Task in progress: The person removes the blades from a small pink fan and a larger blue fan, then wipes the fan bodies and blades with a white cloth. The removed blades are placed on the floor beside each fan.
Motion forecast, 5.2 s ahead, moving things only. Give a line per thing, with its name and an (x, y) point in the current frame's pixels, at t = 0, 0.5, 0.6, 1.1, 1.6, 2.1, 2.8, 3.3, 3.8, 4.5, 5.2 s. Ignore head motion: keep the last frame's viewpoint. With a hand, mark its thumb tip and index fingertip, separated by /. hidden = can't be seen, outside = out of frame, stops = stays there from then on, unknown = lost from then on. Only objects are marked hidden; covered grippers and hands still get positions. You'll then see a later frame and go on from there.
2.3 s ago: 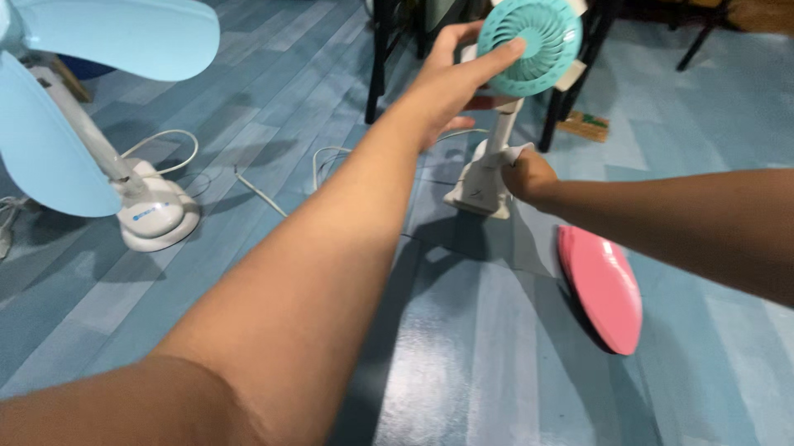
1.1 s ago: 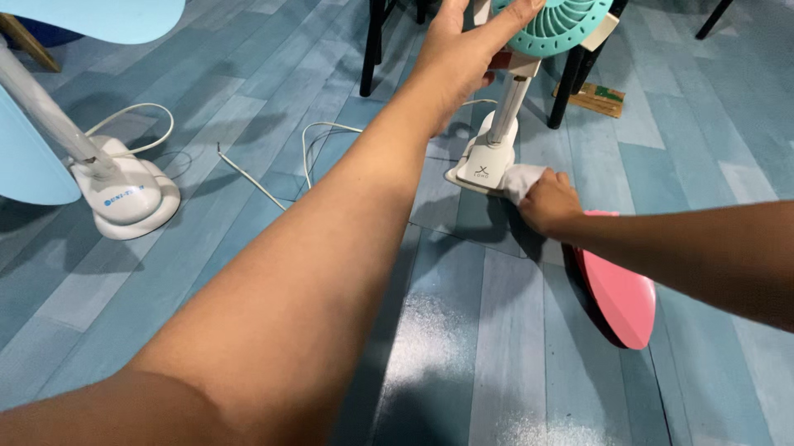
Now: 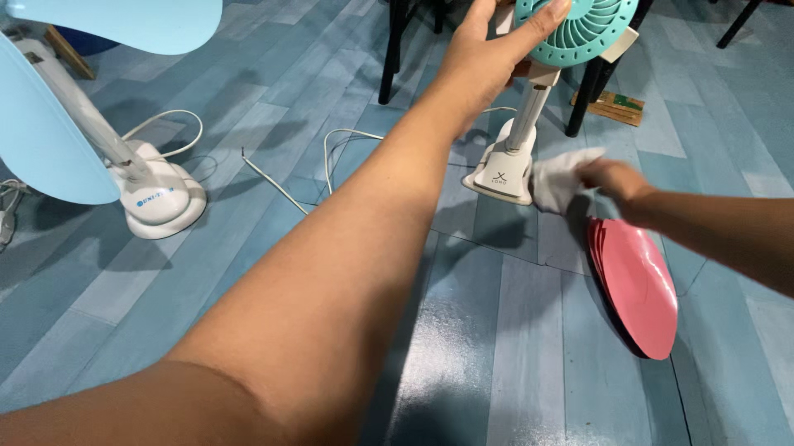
small teal and white fan: (546, 74) (551, 70) (550, 75) (548, 68) (567, 84) (576, 75) (571, 74) (582, 81) (574, 84) stops
white cloth: (558, 180) (541, 181) (543, 189) (537, 196) (569, 157) (581, 157) (620, 173) (615, 170) (687, 271) (673, 302) (666, 252)
pink fan blade: (636, 287) (636, 287) (636, 287) (636, 287) (636, 287) (636, 287) (636, 287) (636, 287) (636, 287) (626, 300) (607, 279)
left hand: (561, 4)/outside (562, 14)/outside (561, 14)/(530, 3) (552, 15)/outside (557, 20)/outside (559, 15)/outside (554, 7)/outside outside (457, 135)/(458, 141) (475, 162)/(473, 165) (526, 173)/(521, 203)
right hand: (576, 173)/(569, 181) (546, 199)/(546, 195) (547, 204)/(540, 197) (532, 191)/(538, 202) (621, 119)/(586, 124) (591, 112)/(580, 125) (642, 140)/(632, 147) (635, 140)/(622, 144) (660, 244)/(673, 249) (632, 290)/(658, 287) (626, 244)/(611, 253)

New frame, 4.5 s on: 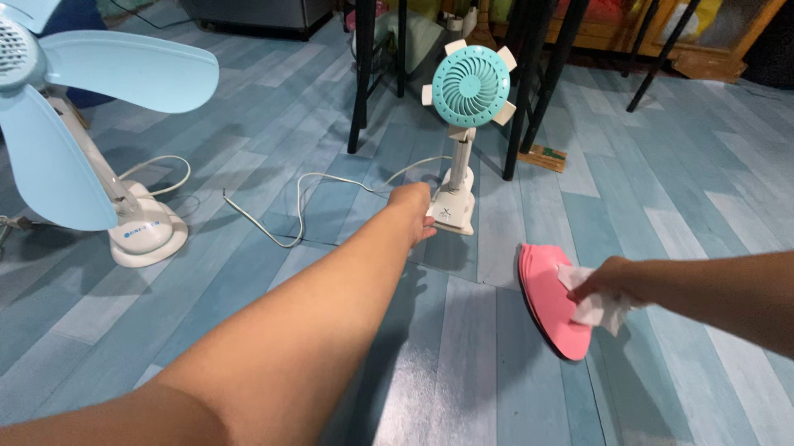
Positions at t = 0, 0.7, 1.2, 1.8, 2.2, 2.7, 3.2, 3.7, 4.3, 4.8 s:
white cloth: (600, 304) (569, 252) (461, 191) outside outside (354, 30) (363, 45) (331, 89) (409, 4) (428, 87)
pink fan blade: (558, 301) (516, 267) (399, 185) outside outside (323, 19) (351, 27) (332, 65) (380, 65) (404, 123)
left hand: (428, 190)/(428, 194) (465, 197)/(466, 222) (376, 146)/(403, 143) outside outside outside outside/(405, 7) (275, 41)/(345, 50) (351, 26)/(378, 50) (394, 112)/(367, 86)
right hand: (567, 295)/(589, 292) (538, 246)/(533, 256) (446, 154)/(440, 168) (347, 41)/(337, 11) (375, 100)/(322, 38) (395, 119)/(340, 69) (399, 136)/(358, 60) (356, 152)/(323, 107) (399, 35)/(383, 29) (409, 84)/(402, 99)

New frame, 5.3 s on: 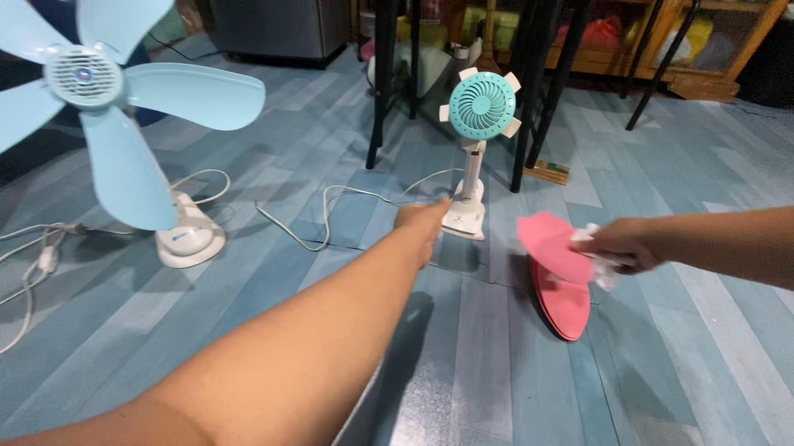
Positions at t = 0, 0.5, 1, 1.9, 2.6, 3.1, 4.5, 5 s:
white cloth: (599, 258) (621, 299) (607, 285) (410, 250) (296, 193) (313, 119) (258, 265) (236, 24)
pink fan blade: (555, 248) (569, 281) (534, 293) stops
large light blue fan: (84, 77) (84, 77) (84, 77) (45, 64) (75, 66) (128, 92) (107, 97) (107, 97)
left hand: (448, 199)/(445, 212) (439, 201)/(435, 223) (156, 197)/(200, 218) (61, 73)/(92, 108) (77, 75)/(134, 99) (127, 99)/(157, 121) outside (38, 97)/outside
right hand: (568, 245)/(581, 256) (588, 285)/(607, 300) (556, 290)/(582, 297) (373, 231)/(401, 251) (275, 164)/(293, 186) (302, 139)/(319, 96) (253, 268)/(237, 266) (225, 39)/(229, 21)

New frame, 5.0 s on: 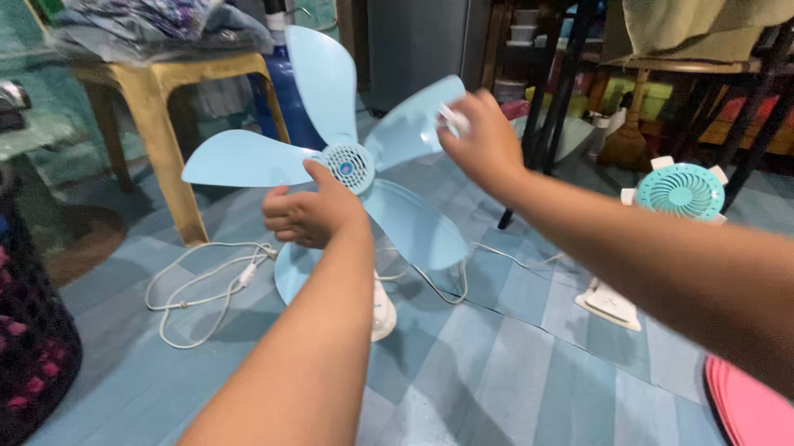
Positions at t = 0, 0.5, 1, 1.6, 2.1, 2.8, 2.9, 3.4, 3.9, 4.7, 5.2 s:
white cloth: (452, 120) (501, 271) (589, 351) (750, 424) hidden hidden hidden hidden hidden hidden hidden
large light blue fan: (346, 168) (345, 166) (335, 165) (335, 165) (335, 165) (333, 157) (331, 153) (332, 160) (407, 153) (459, 223) (479, 224)
light blue fan blade: (413, 121) (413, 121) (413, 121) (413, 121) (413, 121) (397, 125) (392, 122) (400, 115) (493, 114) (650, 196) (645, 200)
left hand: (307, 165)/(280, 184) (355, 159)/(336, 145) (588, 319)/(570, 330) (556, 289)/(550, 294) (472, 195)/(460, 191) (361, 151)/(291, 119) (364, 147)/(298, 120) (360, 153)/(307, 141) (436, 142)/(382, 131) (477, 244)/(414, 243) (495, 216)/(493, 237)
right hand: (441, 131)/(446, 118) (501, 236)/(486, 250) (598, 341)/(578, 326) (775, 422)/(768, 417) (675, 332)/(692, 327) (387, 123)/(372, 134) (378, 128)/(367, 139) (370, 126)/(373, 138) (460, 111)/(443, 134) (534, 172)/(518, 177) (553, 169)/(536, 179)

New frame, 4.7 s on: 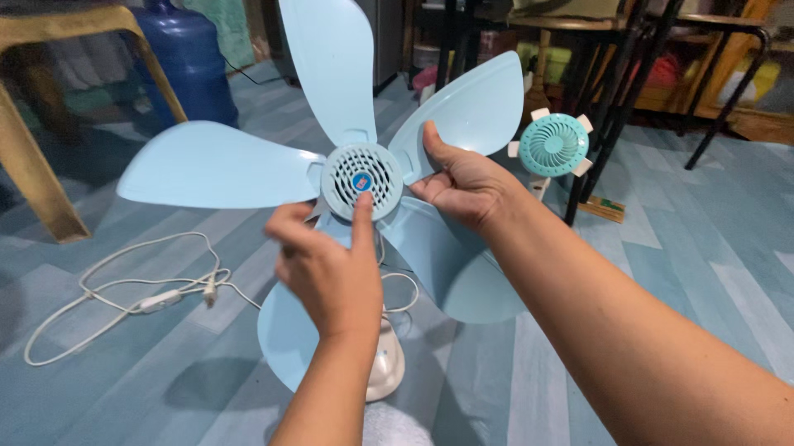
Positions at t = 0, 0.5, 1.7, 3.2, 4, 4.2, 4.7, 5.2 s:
large light blue fan: (362, 182) (378, 179) (391, 167) (365, 168) (360, 157) (377, 69) (311, 130) (328, 171)
light blue fan blade: (453, 260) (453, 260) (453, 260) (416, 197) (397, 158) (531, 207) (443, 267) (450, 299)
light blue fan blade: (465, 114) (470, 110) (447, 70) (357, 102) stops
left hand: (373, 200)/(308, 205) (386, 169)/(394, 193) (396, 173)/(381, 156) (369, 160)/(335, 149) (373, 161)/(324, 153) (375, 163)/(328, 144) (323, 129)/(314, 107) (343, 172)/(333, 161)
right hand: (430, 124)/(418, 131) (446, 119)/(434, 132) (484, 78)/(456, 106) (476, 202)/(451, 228) (420, 174)/(405, 184) (524, 223)/(510, 229) (462, 276)/(458, 280) (468, 304)/(464, 304)

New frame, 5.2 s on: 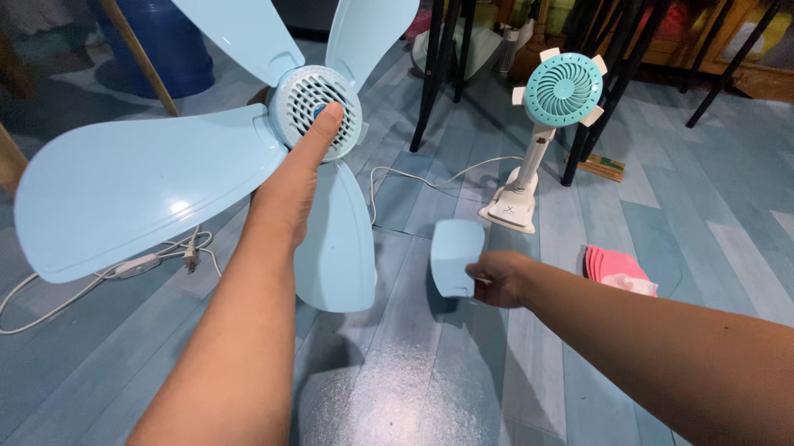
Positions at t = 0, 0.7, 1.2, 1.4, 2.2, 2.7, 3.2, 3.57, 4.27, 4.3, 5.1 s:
large light blue fan: (318, 113) (323, 109) (319, 102) (321, 106) (320, 102) (328, 105) (330, 107) (343, 119) (344, 116) (343, 114) (333, 131)
light blue fan blade: (370, 35) (370, 35) (370, 35) (370, 35) (432, 171) (391, 125) (410, 106) (404, 68) (382, 58) (380, 57) (419, 145)
left hand: (335, 113)/(323, 102) (341, 110)/(339, 111) (330, 100)/(327, 90) (301, 104)/(315, 96) (398, 130)/(362, 130) (319, 105)/(231, 82) (349, 123)/(320, 113) (354, 118)/(337, 93) (390, 117)/(353, 74) (392, 117)/(355, 72) (347, 136)/(317, 103)
right hand: (465, 264)/(461, 264) (473, 200)/(475, 211) (378, 151)/(385, 170) (350, 128)/(359, 121) (373, 153)/(353, 117) (381, 102)/(395, 52) (390, 91)/(391, 113) (395, 81)/(397, 99) (416, 68)/(416, 79) (421, 65)/(421, 75) (432, 168)/(430, 174)

